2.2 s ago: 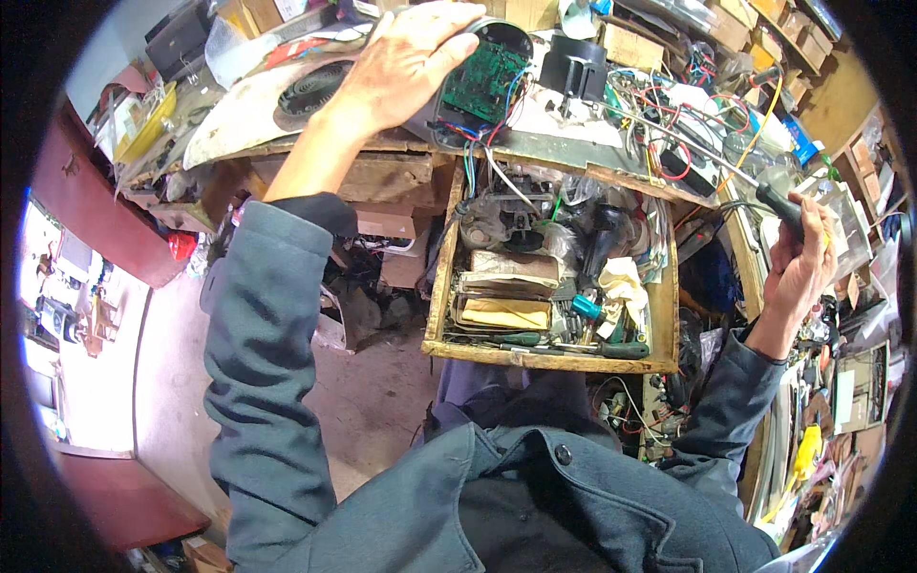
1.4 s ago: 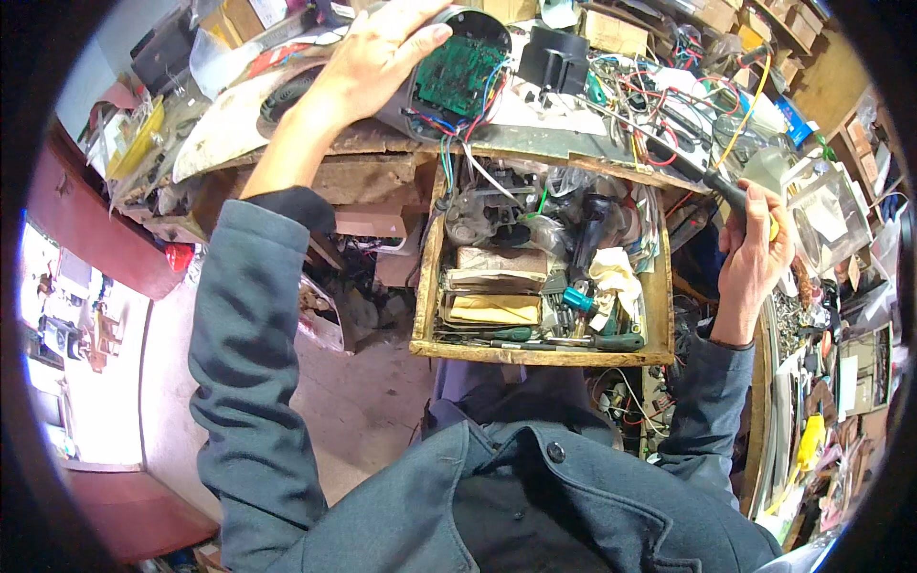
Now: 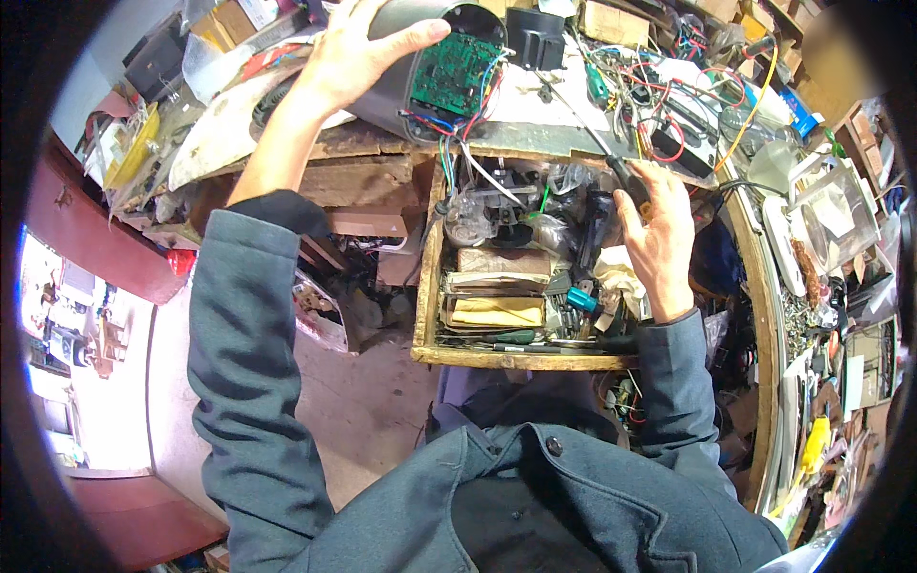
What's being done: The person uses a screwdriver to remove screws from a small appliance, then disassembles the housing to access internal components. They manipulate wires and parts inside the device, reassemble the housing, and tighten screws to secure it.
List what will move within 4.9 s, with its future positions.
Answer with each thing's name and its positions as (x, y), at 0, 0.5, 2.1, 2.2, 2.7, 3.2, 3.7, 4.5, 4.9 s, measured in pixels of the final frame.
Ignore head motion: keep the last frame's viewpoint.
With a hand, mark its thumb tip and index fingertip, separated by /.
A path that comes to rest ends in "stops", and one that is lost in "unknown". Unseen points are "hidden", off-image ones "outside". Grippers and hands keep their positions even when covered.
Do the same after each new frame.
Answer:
grey appliance housing with green circuit board: (427, 69) (440, 94) (421, 62) stops
stubby teal-handled screwdriver: (582, 299) (582, 299) (430, 71) (430, 72) (429, 71) hidden hidden hidden hidden
left hand: (438, 34)/outside (473, 22)/outside (442, 28)/outside (444, 29)/outside (440, 27)/outside (442, 29)/outside (456, 23)/outside stops
right hand: (626, 193)/(640, 162) (656, 263)/(657, 253) (435, 85)/(428, 61) (436, 85)/(427, 62) (437, 85)/(425, 61) (437, 87)/(426, 64) (447, 101)/(399, 75) (424, 92)/(414, 79) (426, 98)/(415, 90)

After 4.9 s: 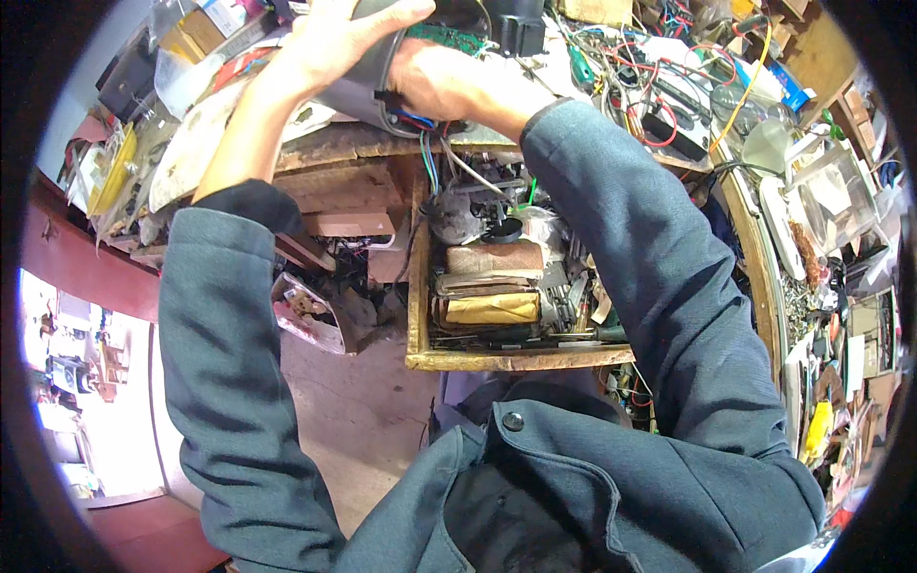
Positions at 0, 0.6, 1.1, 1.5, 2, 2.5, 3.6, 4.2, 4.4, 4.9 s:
left hand: (425, 9)/outside (427, 9)/outside (437, 5)/outside (431, 2)/outside (445, 1)/outside (434, 7)/outside (450, 3)/outside (447, 2)/outside (439, 3)/outside (432, 1)/outside
right hand: (401, 94)/(390, 87) (414, 88)/(379, 73) (410, 72)/(398, 67) (379, 86)/(379, 72) (394, 90)/(393, 81) (381, 83)/(374, 72) (402, 87)/(380, 74) (383, 85)/(371, 69) (390, 79)/(374, 68) (385, 85)/(381, 70)

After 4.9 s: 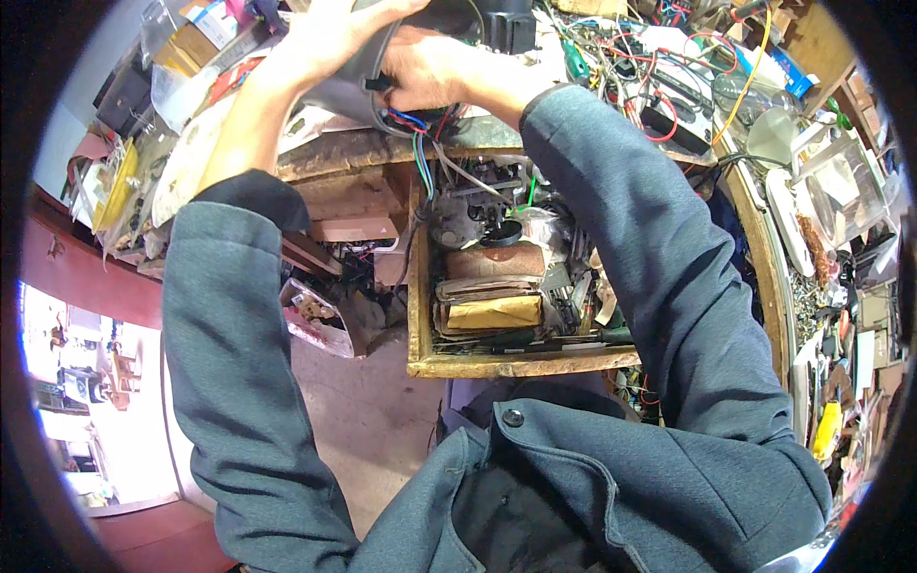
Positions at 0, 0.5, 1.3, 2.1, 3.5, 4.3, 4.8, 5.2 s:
left hand: (413, 2)/outside (426, 3)/outside (435, 2)/outside (418, 3)/outside (426, 1)/outside (411, 9)/outside (414, 6)/outside unknown
right hand: (373, 90)/(369, 75) (378, 87)/(366, 73) (400, 88)/(379, 75) (389, 89)/(366, 77) (376, 83)/(350, 62) (402, 97)/(412, 91) (412, 95)/(408, 87) (407, 97)/(403, 89)

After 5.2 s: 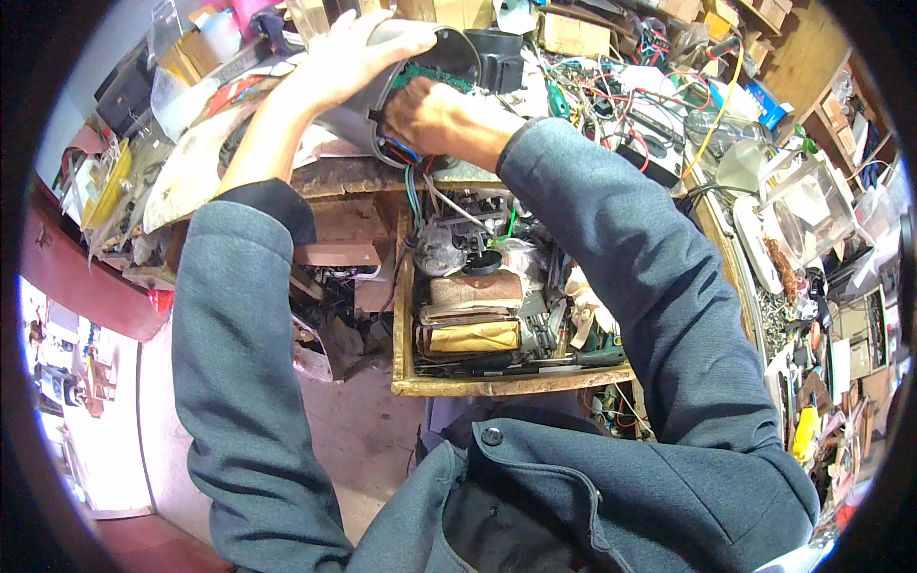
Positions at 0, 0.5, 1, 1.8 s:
right hand: (401, 130)/(398, 122) (388, 104)/(382, 87) (391, 112)/(396, 88) (385, 119)/(389, 99)

